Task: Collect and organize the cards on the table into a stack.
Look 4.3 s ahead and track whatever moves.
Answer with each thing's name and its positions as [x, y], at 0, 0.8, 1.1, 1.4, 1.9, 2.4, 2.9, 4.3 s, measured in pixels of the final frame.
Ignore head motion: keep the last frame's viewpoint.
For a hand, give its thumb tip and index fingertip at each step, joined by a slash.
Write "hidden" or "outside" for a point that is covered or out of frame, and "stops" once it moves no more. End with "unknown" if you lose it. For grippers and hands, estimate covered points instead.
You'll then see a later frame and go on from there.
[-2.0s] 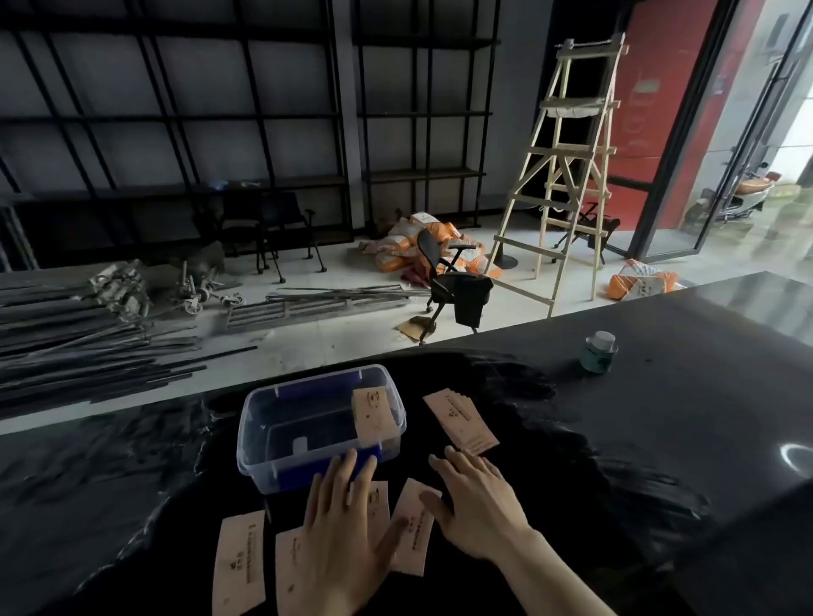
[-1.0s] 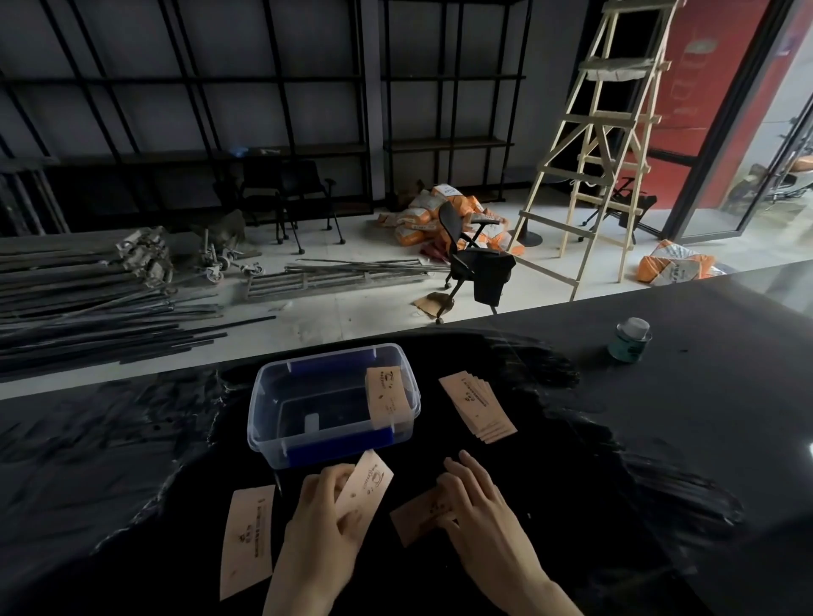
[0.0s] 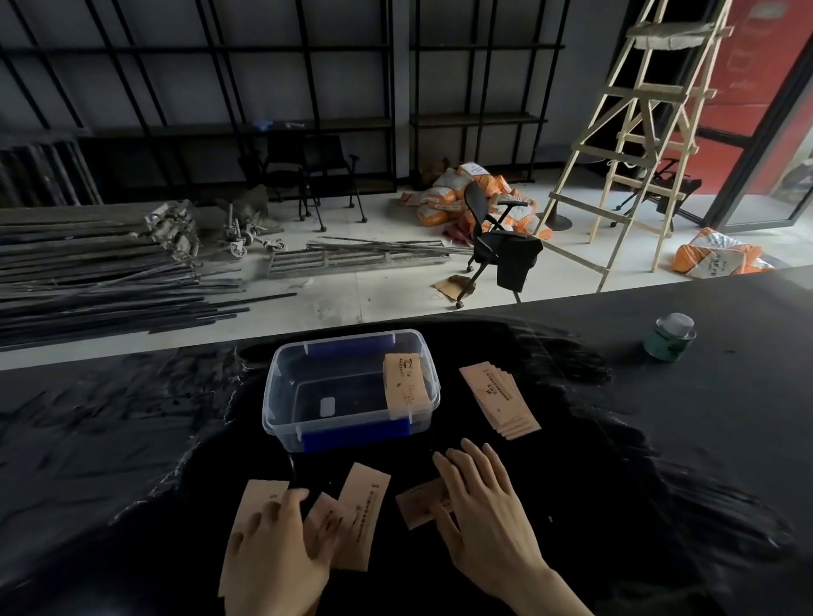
stack of brown cards: [426, 503] [423, 504] [422, 501] [432, 485] [390, 498] [346, 492] [345, 492] [508, 382]
brown printed card: [360, 516] [368, 502] [372, 492] hidden hidden hidden hidden hidden
brown printed card: [254, 514] [254, 514] [254, 514] [254, 514] [261, 500] hidden hidden hidden
fanned pile of brown cards: [499, 400] [499, 400] [499, 400] [499, 400] [499, 400] [499, 400] [499, 400] [514, 427]
left hand: [346, 511]/[315, 469] [376, 490]/[359, 466] [372, 499]/[372, 461] [418, 474]/[434, 455] [276, 510]/[249, 470] [347, 482]/[359, 456] [354, 518]/[354, 466] [491, 378]/[480, 385]
right hand: [432, 504]/[437, 455] [432, 514]/[439, 467] [431, 509]/[442, 472] [430, 513]/[442, 442] [404, 506]/[408, 469] [353, 528]/[363, 449] [363, 518]/[366, 467] [504, 371]/[498, 364]

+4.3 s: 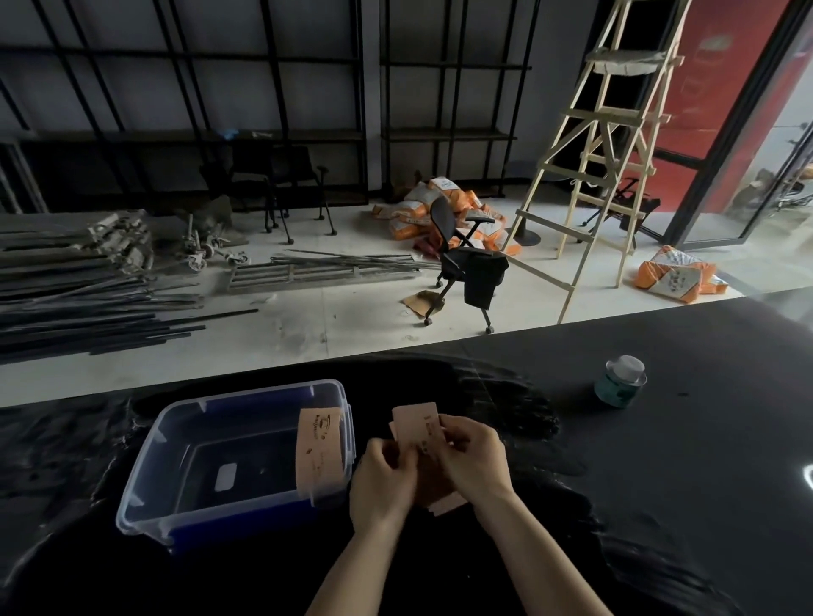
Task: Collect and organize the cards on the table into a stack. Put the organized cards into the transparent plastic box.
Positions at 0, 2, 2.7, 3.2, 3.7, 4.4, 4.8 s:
stack of brown cards: [426, 457] [269, 576] [278, 573] [281, 569] [227, 610] [236, 596] [240, 589]
left hand: [414, 444]/[404, 450] [224, 556]/[244, 556] [231, 573]/[264, 571] outside/[230, 572] outside/[227, 572] [168, 561]/[202, 548] [170, 565]/[195, 549]

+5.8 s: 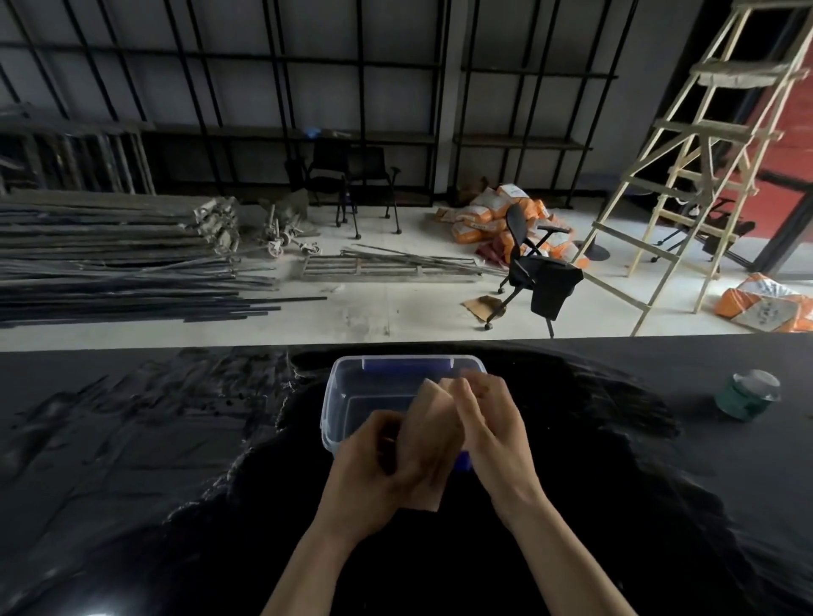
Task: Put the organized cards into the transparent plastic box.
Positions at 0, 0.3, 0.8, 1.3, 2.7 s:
stack of brown cards: [428, 445] [400, 401] [367, 399] [386, 401] [428, 436]
transparent plastic box with blue latches: [396, 404] [396, 404] [416, 410] [421, 435] [407, 438]
left hand: [433, 457]/[418, 427] [396, 405]/[395, 399] [365, 383]/[350, 384] [387, 387]/[368, 392] [438, 411]/[423, 432]
right hand: [451, 381]/[450, 383] [404, 424]/[409, 409] [398, 453]/[406, 407] [401, 519]/[408, 471] [517, 458]/[534, 421]

